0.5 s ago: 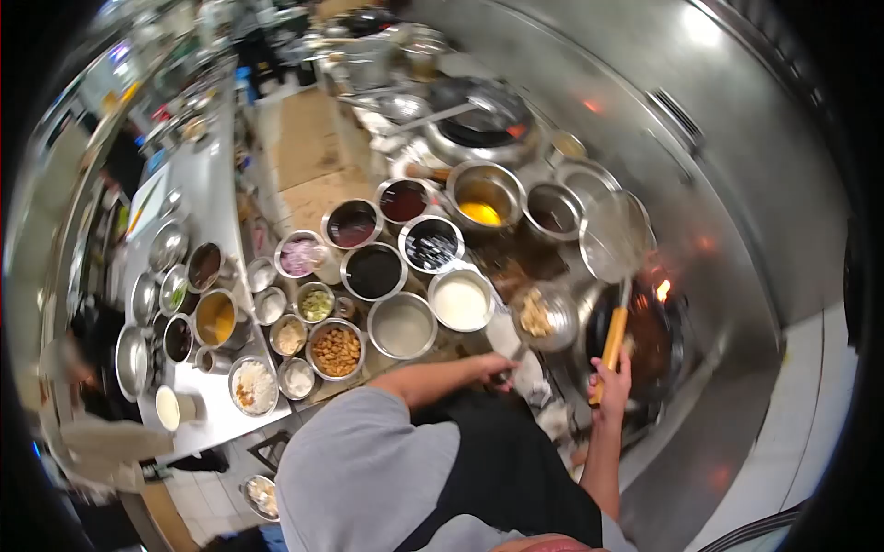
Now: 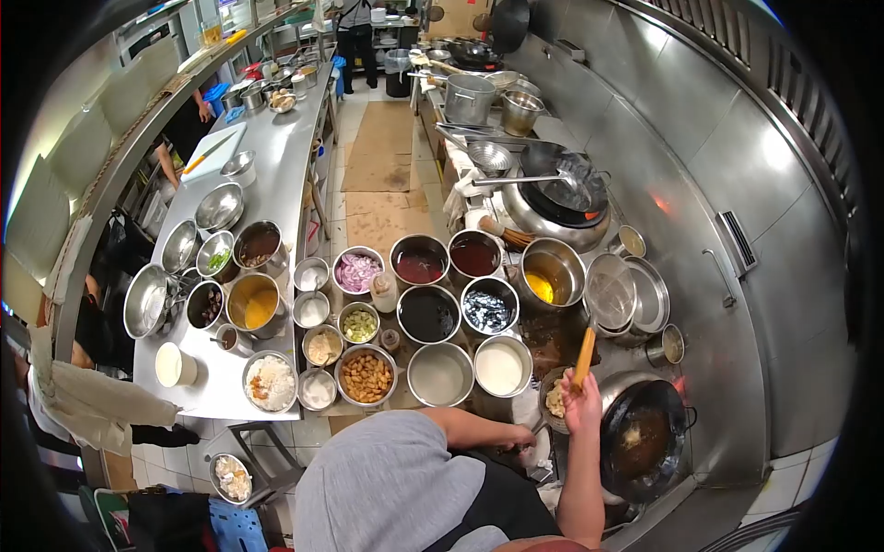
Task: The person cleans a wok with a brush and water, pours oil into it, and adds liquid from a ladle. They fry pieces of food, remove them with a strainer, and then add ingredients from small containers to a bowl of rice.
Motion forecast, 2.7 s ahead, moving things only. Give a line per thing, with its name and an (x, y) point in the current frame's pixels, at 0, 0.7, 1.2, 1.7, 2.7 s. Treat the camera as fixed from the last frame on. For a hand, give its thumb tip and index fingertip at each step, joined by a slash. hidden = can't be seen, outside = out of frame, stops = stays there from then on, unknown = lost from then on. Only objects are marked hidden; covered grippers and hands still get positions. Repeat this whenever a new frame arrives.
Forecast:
perforated metal skimmer with fried food: (558, 400) (570, 404) (597, 429) (392, 351) (165, 253)
left hand: (540, 442)/(533, 448) (538, 445)/(534, 447) (543, 481)/(539, 477) (387, 450)/(384, 438) (167, 278)/(164, 279)
right hand: (589, 376)/(583, 369) (569, 471)/(568, 460) (587, 480)/(580, 481) (510, 458)/(505, 455) (338, 381)/(336, 379)

